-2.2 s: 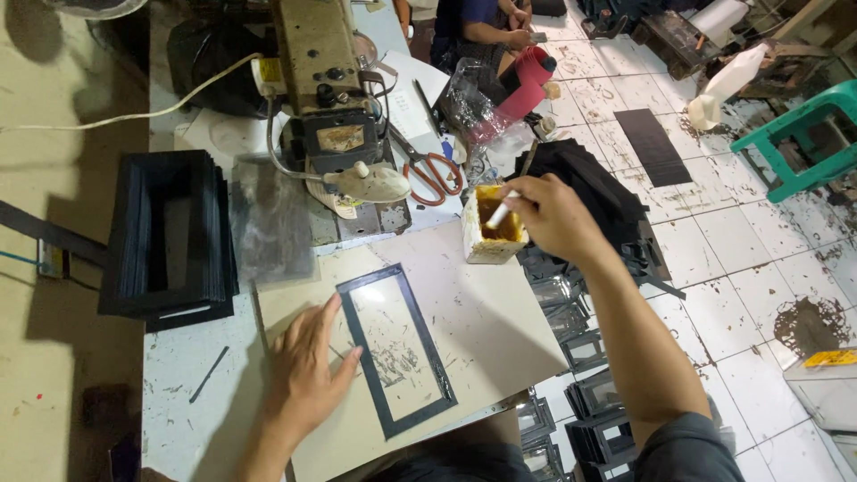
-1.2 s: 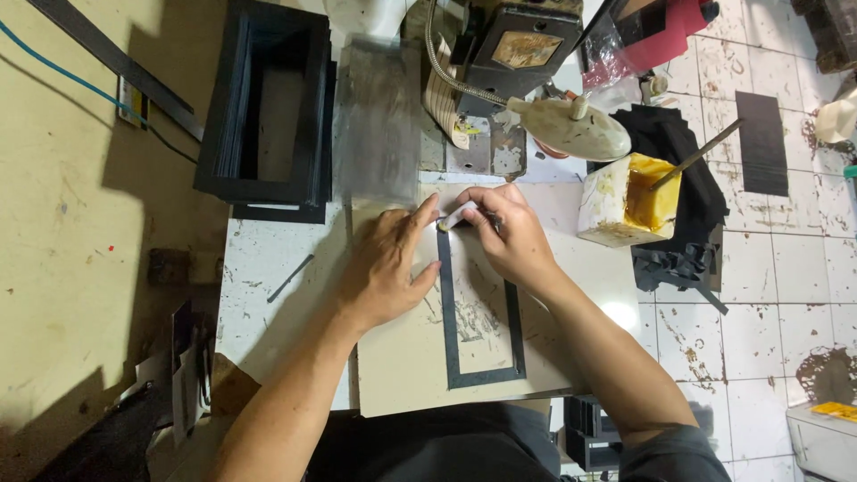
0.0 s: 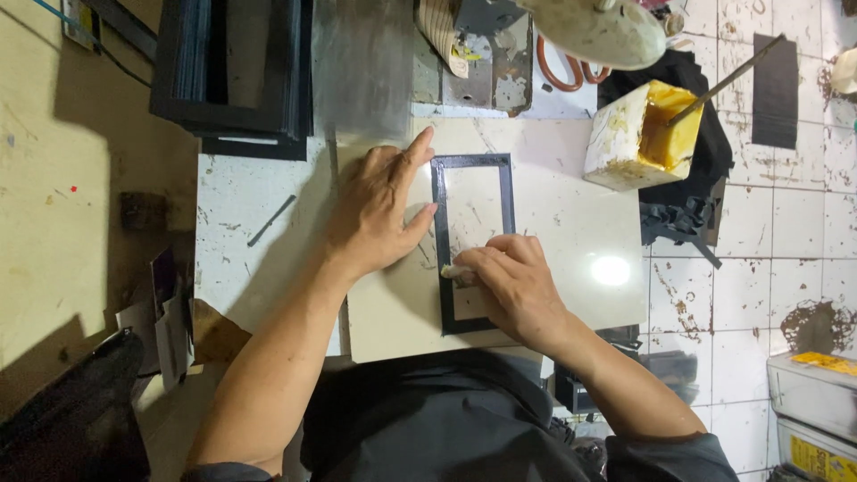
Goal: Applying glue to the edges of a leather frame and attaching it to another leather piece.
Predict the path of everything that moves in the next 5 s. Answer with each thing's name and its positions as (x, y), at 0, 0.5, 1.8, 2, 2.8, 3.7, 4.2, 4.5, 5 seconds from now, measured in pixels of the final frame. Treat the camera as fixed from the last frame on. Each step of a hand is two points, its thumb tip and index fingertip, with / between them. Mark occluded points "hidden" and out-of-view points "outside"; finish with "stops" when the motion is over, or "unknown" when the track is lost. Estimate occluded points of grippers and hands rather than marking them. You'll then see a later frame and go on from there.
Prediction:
black rectangular leather frame: (475, 242) (475, 241) (460, 252) (466, 259) (493, 254) (493, 250) (492, 249) (489, 252) (481, 263)
small white glue applicator: (458, 270) (461, 323) (650, 131) (660, 134) (436, 215) (430, 268) (477, 300) (525, 120) (519, 119)
left hand: (431, 209)/(421, 127) (428, 206)/(419, 127) (399, 304)/(369, 252) (393, 286)/(375, 228) (404, 210)/(392, 162) (410, 208)/(388, 157) (405, 205)/(387, 153) (439, 259)/(438, 242) (425, 269)/(415, 262)
right hand: (474, 277)/(461, 259) (480, 335)/(456, 317) (660, 124)/(654, 109) (675, 126)/(669, 113) (449, 218)/(439, 199) (444, 278)/(430, 261) (485, 314)/(472, 297) (536, 157)/(528, 133) (513, 165)/(513, 134)

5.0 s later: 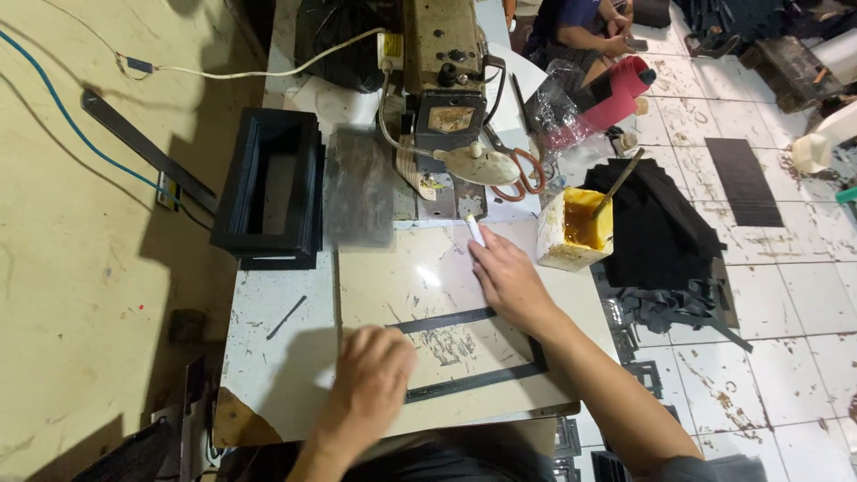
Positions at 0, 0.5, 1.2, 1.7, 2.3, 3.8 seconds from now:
clear plastic sheet: hidden (366, 196) (423, 297) (475, 390) (460, 359) (464, 353)
left hand: (411, 364)/(404, 359) (385, 244)/(365, 207) (347, 313)/(346, 292) (392, 426)/(396, 413) (402, 390)/(390, 410) (400, 389)/(383, 406)
right hand: (478, 267)/(474, 243) (526, 318)/(523, 302) (534, 340)/(538, 312) (549, 393)/(544, 387) (547, 366)/(551, 362) (536, 359)/(541, 363)

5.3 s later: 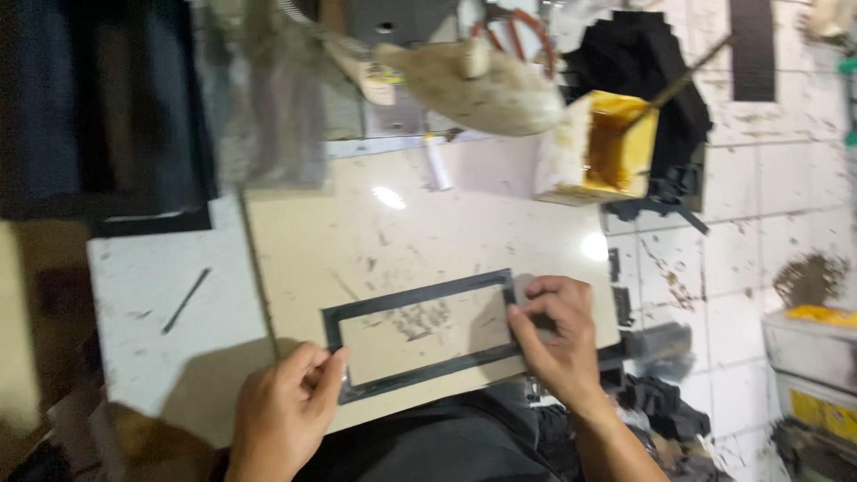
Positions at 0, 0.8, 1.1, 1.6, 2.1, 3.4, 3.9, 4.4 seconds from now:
clear plastic sheet: (426, 335) (426, 329) (426, 329) (418, 342) (420, 347) (424, 344) (424, 344) (482, 277)
left hand: (348, 357)/(333, 373) (328, 355)/(309, 369) (314, 379)/(305, 370) (335, 417)/(316, 390) (342, 412)/(333, 389) (347, 404)/(340, 390) (339, 401)/(333, 389) (629, 404)/(534, 395)
right hand: (515, 314)/(523, 317) (546, 297)/(561, 281) (552, 320)/(576, 287) (519, 331)/(547, 294) (431, 382)/(429, 335) (604, 292)/(589, 304) outside (582, 394)/(577, 376)

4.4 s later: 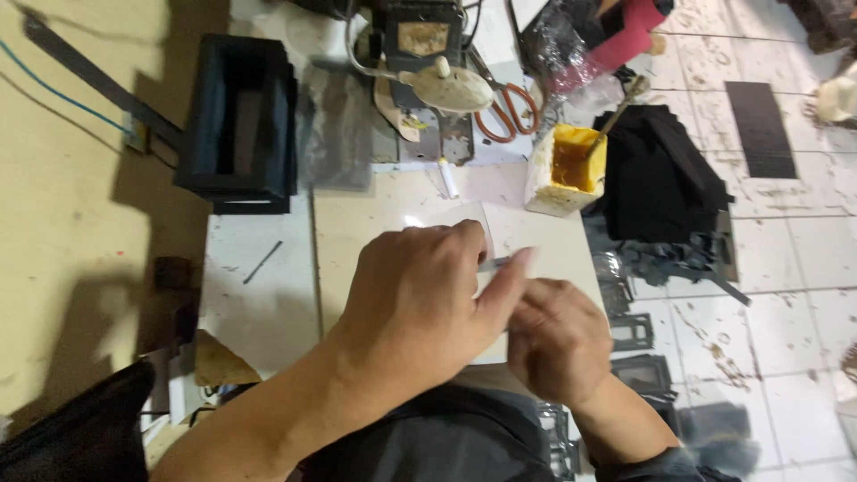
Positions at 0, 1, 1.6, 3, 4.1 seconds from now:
clear plastic sheet: (462, 241) (445, 318) (452, 316) (442, 319) (434, 311)
left hand: (523, 263)/(471, 272) (355, 346)/(357, 349) (376, 325)/(366, 344) (374, 326)/(361, 342) (358, 343)/(351, 342)
right hand: (522, 305)/(517, 289) (527, 317)/(525, 318) (529, 320)/(530, 317) (521, 320)/(525, 322) (549, 307)/(570, 285)

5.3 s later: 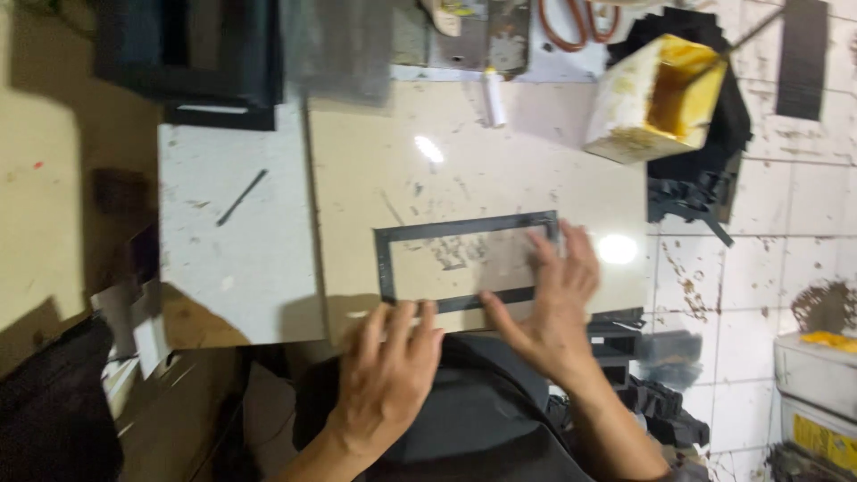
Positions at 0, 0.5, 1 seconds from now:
left hand: (438, 341)/(422, 308) (449, 341)/(442, 305) (399, 351)/(380, 321)
right hand: (485, 298)/(535, 235) (543, 295)/(600, 239) (400, 312)/(405, 213)

